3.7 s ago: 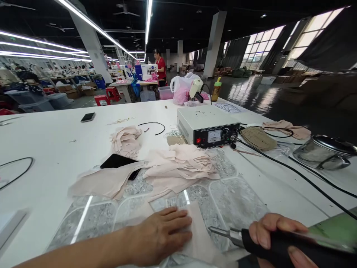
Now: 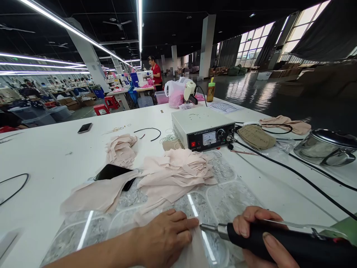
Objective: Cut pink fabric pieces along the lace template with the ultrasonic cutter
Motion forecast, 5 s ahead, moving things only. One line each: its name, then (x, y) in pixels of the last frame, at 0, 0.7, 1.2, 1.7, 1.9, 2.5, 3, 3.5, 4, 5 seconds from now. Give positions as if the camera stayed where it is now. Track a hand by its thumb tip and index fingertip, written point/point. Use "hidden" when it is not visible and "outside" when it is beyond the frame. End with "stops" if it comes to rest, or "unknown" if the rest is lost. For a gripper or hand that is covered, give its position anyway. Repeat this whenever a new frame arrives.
black handheld ultrasonic cutter: (287, 246) (279, 240) (272, 237) (285, 242) (285, 240) (286, 242) (285, 241) (290, 247) (291, 250) (282, 239)
pale pink fabric piece: (192, 248) (192, 250) (192, 251) (193, 252) (192, 251) (192, 254) (193, 256) (192, 258) (192, 258) (190, 250)
left hand: (181, 250)/(182, 248) (181, 250)/(183, 247) (182, 251)/(184, 248) (183, 249)/(183, 248) (183, 245)/(188, 245) (190, 249)/(203, 238) (193, 253)/(208, 240) (195, 253)/(206, 242) (195, 250)/(206, 244) (192, 246)/(205, 241)
right hand: (265, 228)/(259, 220) (255, 225)/(255, 222) (251, 220)/(250, 220) (258, 223)/(258, 220) (255, 221)/(253, 217) (253, 219)/(252, 216) (253, 218)/(254, 216) (257, 222)/(256, 219) (260, 231)/(259, 226) (246, 218)/(247, 215)

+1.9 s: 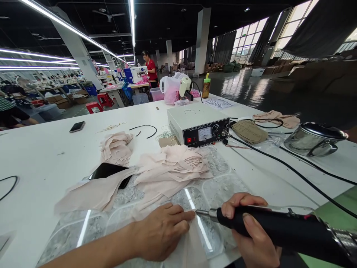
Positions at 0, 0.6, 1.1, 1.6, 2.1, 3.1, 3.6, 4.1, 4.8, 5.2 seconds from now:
black handheld ultrasonic cutter: (273, 226) (274, 227) (274, 226) (277, 231) (279, 234) (271, 224) (275, 227) (287, 244) (301, 258) (294, 258)
pale pink fabric piece: (189, 242) (189, 245) (190, 247) (189, 248) (188, 249) (187, 241) (188, 246) (182, 247) (172, 237) (173, 237)
left hand: (180, 238)/(184, 237) (187, 240)/(199, 229) (190, 244)/(204, 231) (191, 244)/(202, 233) (191, 241)/(201, 234) (188, 238)/(200, 233) (193, 241)/(201, 237) (192, 243)/(200, 238) (191, 246)/(200, 241) (191, 248)/(201, 241)
right hand: (246, 211)/(245, 206) (245, 208)/(244, 206) (245, 208)/(246, 205) (249, 211)/(248, 208) (251, 219)/(250, 215) (238, 208)/(240, 205) (245, 210)/(245, 208) (257, 229)/(254, 223) (271, 241)/(264, 234) (261, 240)/(259, 240)

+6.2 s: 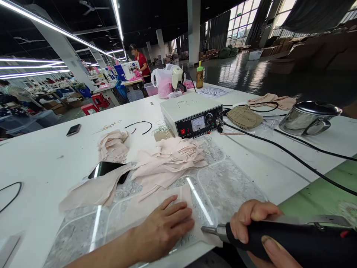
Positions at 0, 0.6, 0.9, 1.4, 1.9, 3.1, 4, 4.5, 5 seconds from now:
black handheld ultrasonic cutter: (290, 243) (284, 228) (255, 197) (252, 193) (252, 193) (244, 193) (244, 190) (243, 190) (242, 191)
pale pink fabric piece: (162, 207) (161, 207) (160, 207) (158, 207) (157, 207) (155, 212) stops
left hand: (185, 228)/(194, 224) (181, 227)/(193, 223) (182, 227)/(195, 224) (184, 231)/(201, 225) (188, 234)/(202, 225) (191, 234)/(205, 224) (192, 239)/(199, 227) (194, 241)/(198, 231) (194, 243)/(198, 232)
right hand: (268, 228)/(259, 224) (261, 212)/(257, 207) (228, 188)/(227, 182) (224, 185)/(223, 180) (224, 184)/(223, 181) (220, 184)/(221, 180) (221, 182)/(221, 177) (221, 182)/(220, 177) (219, 182)/(218, 177)

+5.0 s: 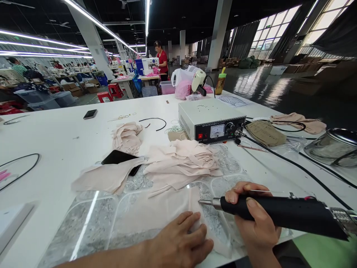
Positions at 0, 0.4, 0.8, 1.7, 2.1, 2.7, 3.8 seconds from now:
black handheld ultrasonic cutter: (276, 211) (288, 229) (286, 229) (299, 241) (317, 254) (320, 259) (325, 265)
left hand: (204, 252)/(209, 242) (203, 253)/(209, 242) (203, 254)/(211, 242) (202, 261)/(212, 242) (201, 260)/(212, 242) (202, 262)/(214, 243) (204, 256)/(212, 242)
right hand: (247, 196)/(246, 191) (266, 212)/(262, 208) (261, 213)/(259, 209) (270, 225)/(267, 220) (286, 235)/(279, 228) (289, 239)/(282, 234) (295, 245)/(286, 239)

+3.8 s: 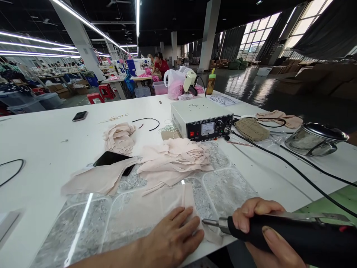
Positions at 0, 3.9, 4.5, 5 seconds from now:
black handheld ultrasonic cutter: (290, 235) (278, 231) (267, 217) (259, 213)
pale pink fabric piece: (158, 208) (92, 215) stops
left hand: (196, 246)/(204, 233) (185, 232)/(191, 227) (180, 234)/(191, 226) (180, 233)/(188, 226)
right hand: (268, 222)/(262, 219) (271, 221)/(261, 212) (251, 203)/(246, 194) (246, 199)/(244, 192)

